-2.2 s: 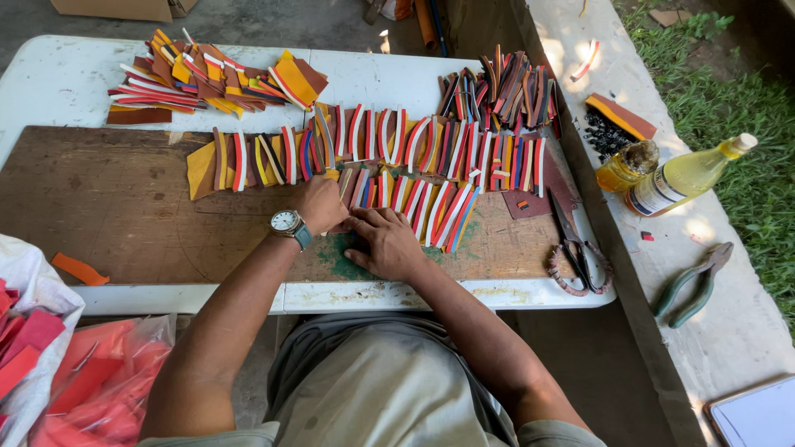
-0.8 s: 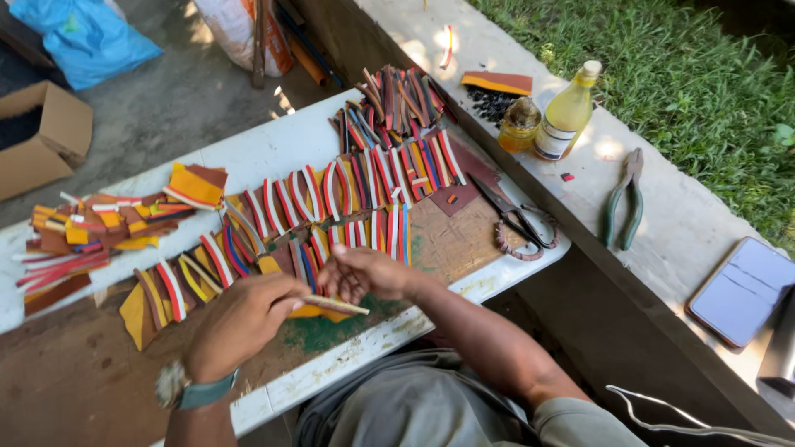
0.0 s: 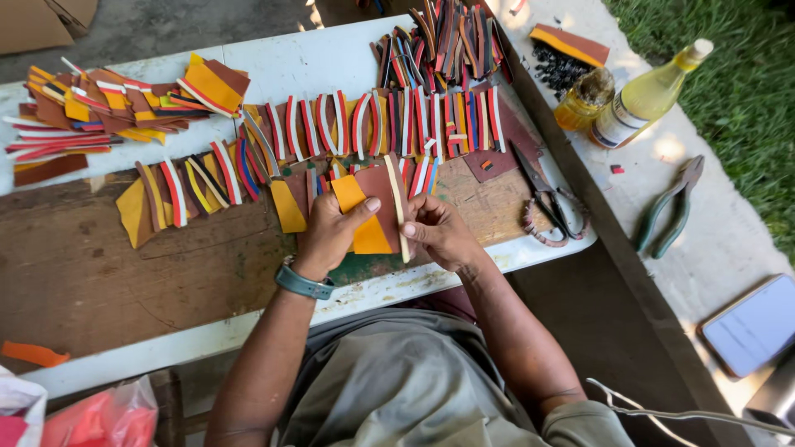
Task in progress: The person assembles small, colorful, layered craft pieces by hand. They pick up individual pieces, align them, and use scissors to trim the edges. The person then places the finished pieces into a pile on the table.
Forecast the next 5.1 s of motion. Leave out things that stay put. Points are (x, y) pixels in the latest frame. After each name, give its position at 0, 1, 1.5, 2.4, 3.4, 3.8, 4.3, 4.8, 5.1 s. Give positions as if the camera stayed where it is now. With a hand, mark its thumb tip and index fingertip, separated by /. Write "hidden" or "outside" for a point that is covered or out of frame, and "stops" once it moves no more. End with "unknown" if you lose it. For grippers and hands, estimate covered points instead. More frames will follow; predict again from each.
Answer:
yellow and brown leather piece with cream strip: (374, 209) (387, 223) (420, 243) (416, 252) (417, 252) (417, 249) (418, 239) (394, 218) (386, 210)
left hand: (376, 202)/(373, 205) (395, 201)/(394, 194) (433, 217)/(441, 203) (430, 225)/(426, 211) (432, 215)/(432, 208) (432, 215)/(430, 209) (430, 215)/(422, 212) (400, 217)/(401, 202) (388, 216)/(394, 210)
right hand: (407, 226)/(405, 217) (424, 211)/(423, 206) (452, 218)/(454, 207) (448, 234)/(453, 214) (447, 222)/(444, 212) (447, 216)/(444, 215) (442, 218)/(442, 215) (437, 208)/(438, 200) (433, 253)/(423, 227)

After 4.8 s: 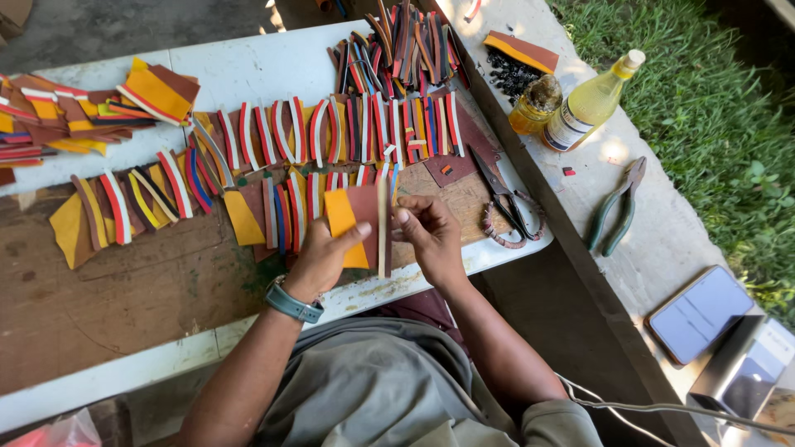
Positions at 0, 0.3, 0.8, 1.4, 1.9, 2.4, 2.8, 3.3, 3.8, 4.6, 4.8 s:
yellow and brown leather piece with cream strip: (360, 226) (352, 218) (365, 223) (378, 222) (380, 221) (378, 224) (378, 225) (377, 231) (373, 228) (372, 233) (375, 234)
left hand: (366, 225)/(367, 209) (354, 224)/(360, 218) (370, 224)/(370, 218) (383, 212)/(372, 230) (385, 216)/(373, 227) (385, 214)/(370, 230) (386, 216)/(373, 232) (384, 223)/(374, 226) (379, 236)/(375, 226) stops
right hand: (403, 214)/(404, 206) (400, 260)/(390, 234) (401, 225)/(394, 221) (408, 220)/(402, 222) (418, 216)/(412, 223) (407, 217)/(406, 225) (405, 216)/(403, 225) (395, 217)/(401, 231) (397, 236)/(393, 227) (399, 231)/(394, 234) (397, 231)/(396, 237)

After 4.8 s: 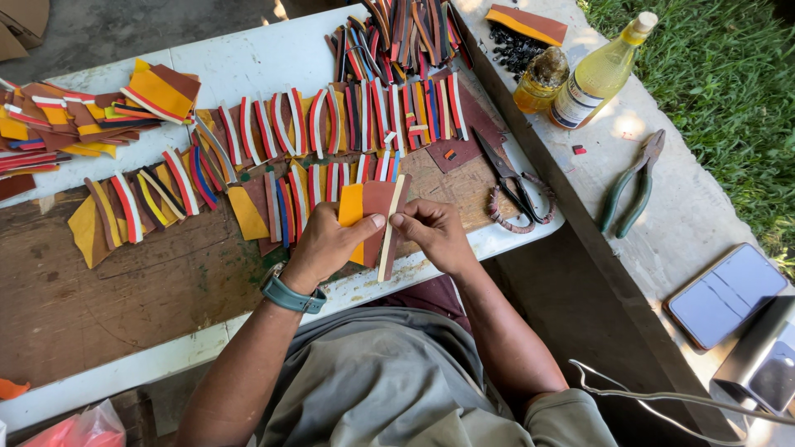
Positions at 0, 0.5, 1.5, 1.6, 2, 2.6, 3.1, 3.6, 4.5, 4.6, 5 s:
yellow and brown leather piece with cream strip: (373, 223) (371, 221) (372, 210) (370, 212) (364, 193) (364, 194) (366, 197) (365, 196) (363, 188) (360, 188) (354, 183)
left hand: (379, 221)/(374, 219) (376, 231)/(375, 215) (376, 210)/(368, 207) (377, 208)/(369, 206) (370, 221)/(371, 210) (370, 225)/(370, 209) (371, 229)/(372, 213) (373, 227)/(365, 212) (374, 238)/(375, 210) (377, 235)/(374, 204) (374, 231)/(365, 198)
right hand: (396, 219)/(395, 226) (396, 229)/(397, 222) (387, 212)/(397, 219) (388, 213)/(391, 214) (389, 229)/(387, 223) (392, 229)/(386, 222) (391, 231)/(386, 228) (389, 229)/(391, 230) (398, 240)/(391, 230) (398, 236)/(391, 221) (392, 232)/(392, 225)

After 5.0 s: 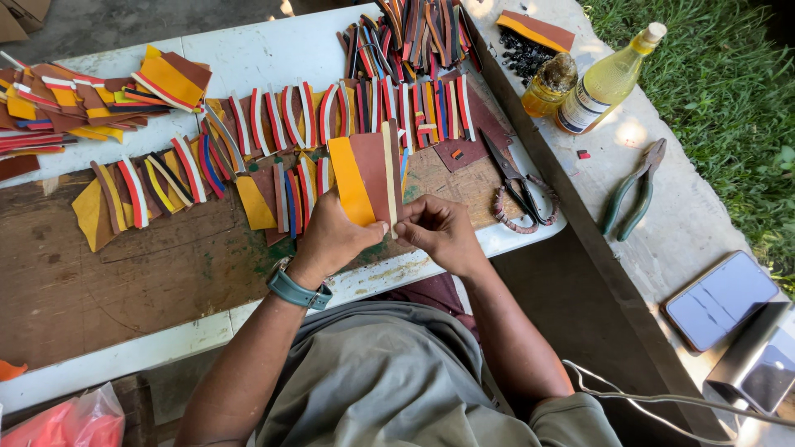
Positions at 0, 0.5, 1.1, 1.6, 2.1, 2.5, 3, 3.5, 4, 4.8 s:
yellow and brown leather piece with cream strip: (365, 178) (370, 171) (383, 195) (434, 216) (438, 215) (434, 213) (437, 215) (438, 214) (433, 214) (429, 208)
left hand: (383, 226)/(376, 193) (394, 218)/(391, 200) (402, 199)/(394, 184) (434, 212)/(437, 185) (435, 219)/(432, 189) (436, 219)/(429, 192) (438, 222)/(433, 195) (440, 221)/(437, 184) (435, 224)/(433, 176) (431, 210)/(436, 171)
right hand: (400, 228)/(399, 221) (398, 220)/(403, 219) (415, 206)/(418, 217) (450, 212)/(447, 208) (447, 205)/(446, 205) (445, 205)/(447, 200) (451, 208)/(450, 202) (458, 255)/(451, 250) (442, 232)/(446, 198) (450, 252)/(464, 249)

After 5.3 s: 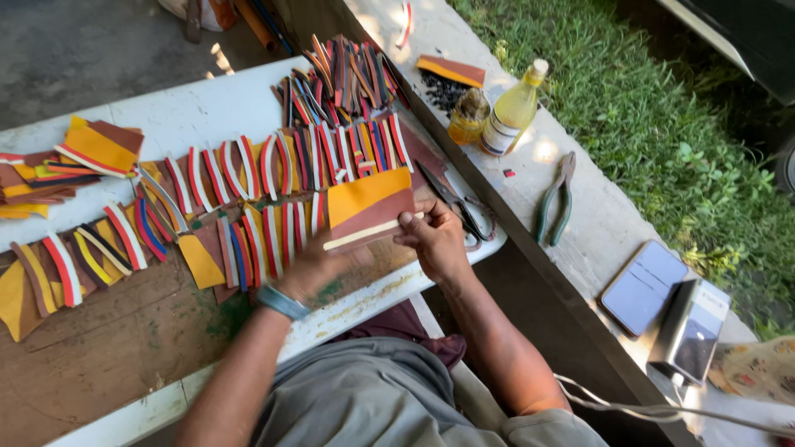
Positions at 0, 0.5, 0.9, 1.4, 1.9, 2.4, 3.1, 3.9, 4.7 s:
yellow and brown leather piece with cream strip: (370, 210) (313, 202) (307, 202) (350, 233) (347, 223) (339, 237) (365, 240) (372, 242) (361, 244)
scissors with wrapped handles: (452, 204) (450, 206) (458, 217) (438, 190) (425, 195) (415, 198) (416, 233) (420, 228) (430, 206)
left hand: (374, 252)/(372, 211) (352, 216)/(352, 200) (346, 217)/(348, 204) (363, 260)/(362, 254) (273, 188)/(304, 197) (363, 196)/(357, 191) (393, 191)/(387, 193) (397, 193)/(394, 195) (386, 199)/(384, 199)
right hand: (406, 216)/(408, 211) (465, 227)/(467, 207) (460, 245)/(475, 229) (427, 218)/(428, 213) (381, 212)/(404, 206) (368, 225)/(389, 216) (394, 256)/(397, 257) (400, 255)/(401, 262) (401, 235)/(408, 237)

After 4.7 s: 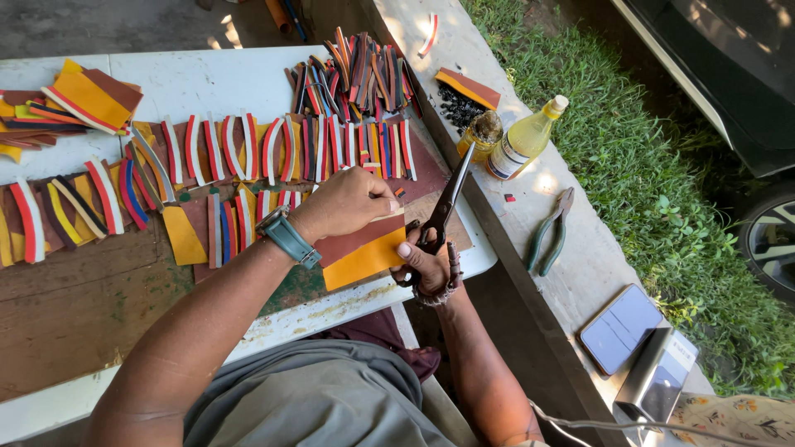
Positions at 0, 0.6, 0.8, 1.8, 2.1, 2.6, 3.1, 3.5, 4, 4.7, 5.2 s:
yellow and brown leather piece with cream strip: (363, 250) (357, 245) (357, 250) (102, 84) (95, 91) stops
scissors with wrapped handles: (439, 221) (405, 243) (421, 242) (453, 225) (443, 226) stops
yellow and brown leather piece with gray strip: (194, 232) (194, 232) (194, 232) (194, 232) (194, 232) (194, 232) (201, 233) (202, 233) (142, 195) (246, 251) (299, 240)
left hand: (395, 207)/(391, 207) (388, 201)/(383, 206) (389, 209)/(384, 212) (86, 87)/(76, 63) (103, 95)/(46, 49) (229, 277)/(209, 242) (209, 264)/(220, 241) (214, 260)/(216, 241) (104, 179)/(111, 184) (248, 211)/(260, 197) (311, 244)/(317, 219)
right hand: (403, 246)/(409, 248) (388, 267)/(387, 275) (403, 252)/(403, 274) (461, 244)/(470, 219) (457, 245)/(462, 229) (272, 292)/(261, 262) (254, 288)/(238, 263) (255, 287)/(231, 258) (254, 283)/(238, 257) (284, 238)/(267, 240) (342, 229)/(331, 226)

